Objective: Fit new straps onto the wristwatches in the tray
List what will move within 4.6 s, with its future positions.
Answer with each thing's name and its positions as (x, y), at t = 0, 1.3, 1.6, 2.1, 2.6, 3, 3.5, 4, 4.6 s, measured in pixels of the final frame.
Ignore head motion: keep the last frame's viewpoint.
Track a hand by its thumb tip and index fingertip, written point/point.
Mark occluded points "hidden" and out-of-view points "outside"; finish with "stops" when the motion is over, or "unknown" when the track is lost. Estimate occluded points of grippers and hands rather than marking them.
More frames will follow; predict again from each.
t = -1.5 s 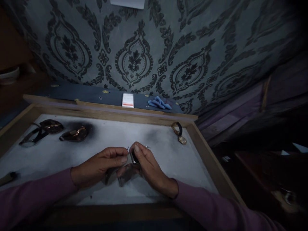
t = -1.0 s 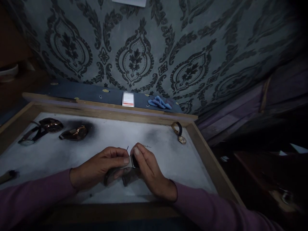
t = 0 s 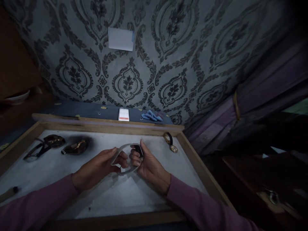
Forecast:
square smartwatch with grey strap: (131, 156) (118, 167) (118, 164) (115, 167) (115, 169) (115, 169) (118, 169) (117, 170) (117, 167)
left hand: (120, 149)/(127, 159) (119, 149)/(118, 154) (119, 151)/(120, 156) (119, 155)/(118, 161) (120, 156)/(116, 161) (120, 156)/(111, 165) (117, 163)/(106, 168) (118, 169)/(107, 174) (118, 167)/(118, 159)
right hand: (139, 136)/(135, 148) (126, 156)/(124, 150) (127, 156)/(121, 148) (124, 161)/(119, 153) (121, 167)/(118, 160) (120, 169)/(120, 165) (122, 167)/(124, 162) (123, 169)/(124, 160) (120, 164)/(124, 168)

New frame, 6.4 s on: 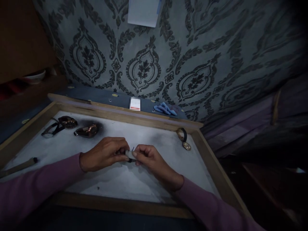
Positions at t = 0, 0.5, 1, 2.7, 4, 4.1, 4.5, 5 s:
square smartwatch with grey strap: (130, 157) (130, 155) (131, 158) (177, 138) stops
round rose-gold watch with brown strap: (87, 131) (87, 131) (87, 131) (87, 131) (92, 131) (93, 131) stops
left hand: (130, 158)/(126, 155) (129, 157)/(132, 151) (131, 159)/(129, 158) (179, 134)/(176, 133) (90, 136)/(91, 139) (89, 137)/(93, 138) (92, 137)/(94, 141) (92, 137)/(94, 140)
right hand: (130, 152)/(135, 159) (131, 150)/(134, 157) (130, 152)/(134, 162) (202, 152)/(200, 152) (132, 147)/(130, 150) (131, 147)/(129, 150) (132, 145)/(130, 148) (138, 141)/(136, 141)

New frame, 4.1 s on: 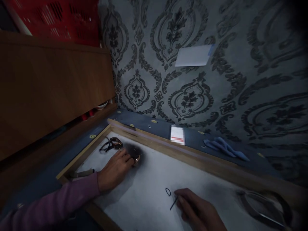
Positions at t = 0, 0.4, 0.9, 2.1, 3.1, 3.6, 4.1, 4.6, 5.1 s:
round rose-gold watch with brown strap: (135, 158) (137, 161) (138, 161) (180, 206) (174, 210) (176, 218) (171, 213) (174, 213) (174, 202)
brown leather strap half with tan lining: hidden hidden hidden (186, 204) (180, 200) (182, 207) (191, 197) (179, 187) (198, 195)
left hand: (132, 164)/(134, 166) (134, 165)/(135, 169) (135, 166)/(135, 168) (180, 214)/(176, 193) (179, 213)/(177, 190) (184, 230)/(184, 206) (184, 214)/(178, 206) (184, 194)/(175, 194) (171, 176)/(168, 172)
right hand: (178, 195)/(173, 197) (180, 192)/(176, 195) (188, 189)/(183, 187) (180, 215)/(186, 205) (182, 203)/(176, 196) (188, 203)/(183, 206) (188, 194)/(186, 202) (177, 212)/(176, 189) (192, 199)/(191, 190)

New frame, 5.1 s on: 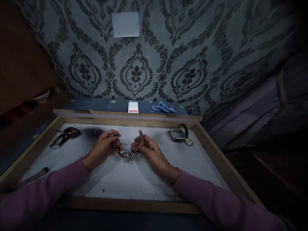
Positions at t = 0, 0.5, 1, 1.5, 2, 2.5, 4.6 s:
round rose-gold watch with brown strap: (125, 153) (135, 147) (134, 138) (128, 135) (129, 137) (129, 137) hidden
thin metal spring bar tool: (149, 147) (149, 147) (149, 147) (146, 145) (152, 141) (149, 136) (136, 133)
brown leather strap half with tan lining: (140, 141) (148, 133) (151, 135) (141, 133) (141, 132) (142, 132) hidden
left hand: (121, 136)/(119, 136) (133, 150)/(134, 146) (133, 142)/(129, 143) (129, 138)/(124, 141) stops
right hand: (136, 146)/(136, 141) (143, 137)/(143, 131) (155, 134)/(153, 131) (148, 148)/(148, 149) (147, 142)/(144, 138) (147, 140)/(144, 136) (140, 141)/(138, 146)

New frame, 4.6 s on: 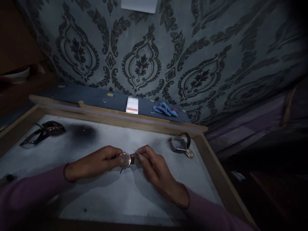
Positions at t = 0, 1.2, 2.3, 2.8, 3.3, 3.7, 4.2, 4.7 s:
thin metal spring bar tool: (138, 153) (136, 157) (134, 161) stops
right hand: (139, 154)/(135, 159) (139, 157)/(132, 159) (138, 161)/(131, 164) (138, 162)/(130, 166) (137, 163)/(128, 166) (137, 161)/(130, 165) (137, 160)/(129, 164) (140, 164)/(137, 171)

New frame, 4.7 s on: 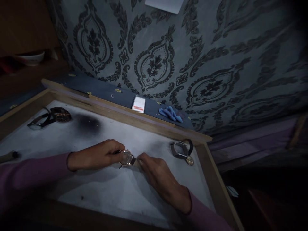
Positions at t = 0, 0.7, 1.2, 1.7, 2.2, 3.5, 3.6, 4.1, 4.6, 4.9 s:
round rose-gold watch with brown strap: (126, 157) (125, 160) (124, 160) (124, 160) (123, 161) (123, 161) (123, 161) (125, 163) (130, 162) (140, 152)
thin metal spring bar tool: (137, 159) (134, 160) (132, 161) (133, 160) (132, 161) hidden hidden hidden (144, 163) (152, 158)
brown leather strap half with tan lining: (136, 163) (136, 165) (133, 166) (134, 165) (133, 166) (141, 153) (141, 153) (142, 152) (142, 153) hidden
left hand: (132, 157)/(122, 166) (130, 159)/(118, 166) (128, 159)/(117, 166) (128, 159)/(118, 167) (128, 158)/(117, 166) (127, 159)/(114, 166) (127, 160)/(115, 166) (130, 167)/(121, 172) (127, 156)/(126, 148) (136, 150)/(136, 147)
right hand: (141, 162)/(137, 168) (139, 162)/(136, 171) (138, 164)/(137, 174) (137, 164)/(137, 174) (138, 164)/(136, 174) (148, 153)/(145, 157) (148, 152)/(146, 156) (143, 154)/(140, 161) (131, 162)/(131, 171) (142, 153)/(137, 160)

